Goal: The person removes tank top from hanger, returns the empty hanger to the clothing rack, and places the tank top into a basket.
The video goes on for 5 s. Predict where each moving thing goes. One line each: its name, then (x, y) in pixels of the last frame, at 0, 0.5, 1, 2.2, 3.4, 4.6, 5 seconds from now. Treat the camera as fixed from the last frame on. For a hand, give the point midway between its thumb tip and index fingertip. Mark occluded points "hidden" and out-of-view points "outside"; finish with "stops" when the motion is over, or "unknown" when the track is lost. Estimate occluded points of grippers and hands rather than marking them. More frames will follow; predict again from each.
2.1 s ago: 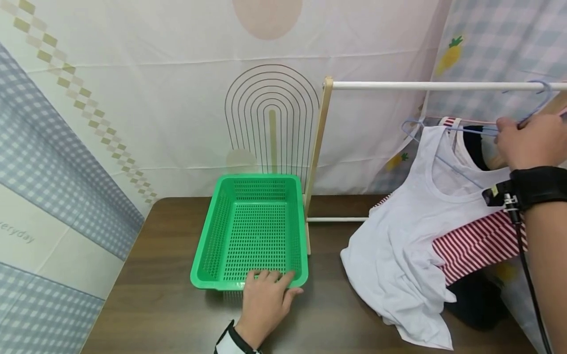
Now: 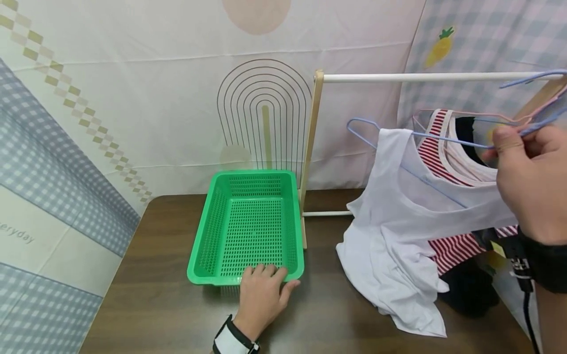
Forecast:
white tank top: (400, 236) (399, 256) (392, 273) (376, 276) (384, 277) stops
blue wire hanger: (489, 157) (454, 206) (418, 245) (394, 268) (414, 265) (407, 253) (402, 244)
left hand: (294, 278) (294, 278) (295, 274) (324, 264) (303, 261) (303, 266) (307, 269)
right hand: (499, 129) (462, 188) (423, 226) (385, 262) (409, 254) (409, 242) (419, 228)

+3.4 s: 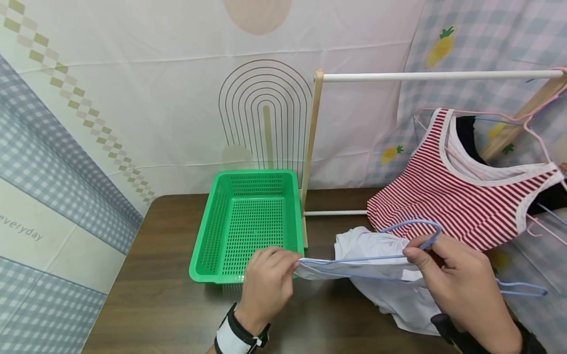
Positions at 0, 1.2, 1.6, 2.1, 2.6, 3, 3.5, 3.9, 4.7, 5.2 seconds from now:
blue wire hanger: (412, 263) (405, 251) (401, 243) (400, 222) (408, 198) (417, 184) (405, 191) (392, 177) (354, 146) (345, 139)
left hand: (302, 259) (303, 264) (307, 267) (310, 271) (312, 273) stops
right hand: (407, 252) (408, 240) (418, 227) (436, 213) (455, 201) (466, 190) (430, 180) (404, 160) (354, 121) (346, 113)

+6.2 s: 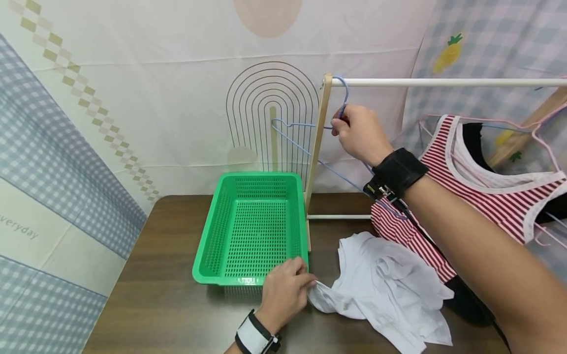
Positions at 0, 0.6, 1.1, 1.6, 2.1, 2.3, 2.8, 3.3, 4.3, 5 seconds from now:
white tank top: (384, 286) (384, 286) (375, 289) (373, 284) (378, 281) (378, 282) (376, 274) (373, 279) (363, 243) (280, 180)
left hand: (316, 280) (316, 278) (327, 277) (346, 281) (365, 281) (364, 280) (365, 271) (359, 279) (357, 248) (287, 196)
right hand: (335, 122) (351, 130) (367, 218) (371, 256) (377, 273) (375, 279) (375, 288) (379, 293) (373, 252) (302, 189)

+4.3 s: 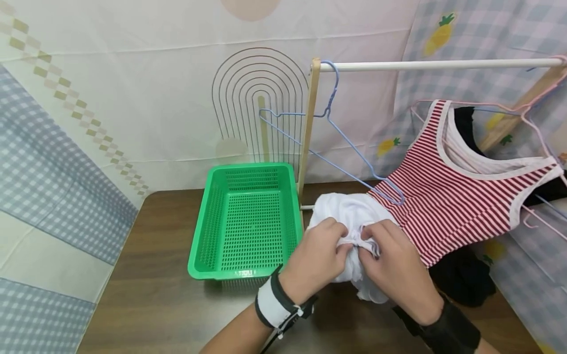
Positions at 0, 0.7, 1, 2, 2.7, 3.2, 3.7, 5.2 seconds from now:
white tank top: (354, 236) (264, 176) (250, 174) (259, 215) (259, 215) (259, 209) stops
left hand: (350, 240) (277, 191) (256, 179) (251, 205) (252, 210) (279, 217) (294, 252) unknown
right hand: (366, 244) (292, 183) (272, 172) (264, 198) (261, 198) (280, 201) (361, 188) unknown

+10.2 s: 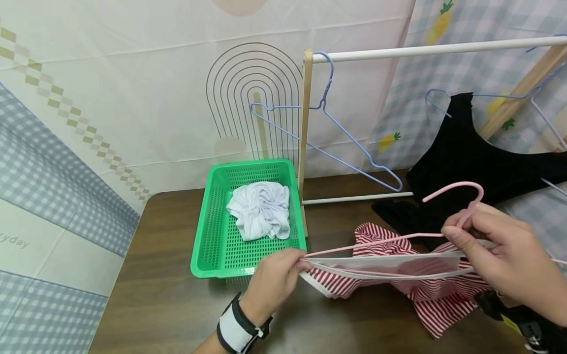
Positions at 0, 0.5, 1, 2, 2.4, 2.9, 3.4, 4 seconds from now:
red and white striped tank top: (408, 272) (409, 272) (412, 274) (399, 284) (398, 284) (396, 283) (397, 284) hidden
pink wire hanger: (445, 247) (449, 241) (455, 229) (451, 185) (468, 175) (453, 166) (411, 151) hidden
left hand: (313, 262) (311, 260) (310, 261) (325, 281) (319, 274) (317, 270) (319, 269) unknown
right hand: (451, 235) (455, 229) (468, 211) (510, 184) (531, 171) (492, 159) (419, 125) unknown

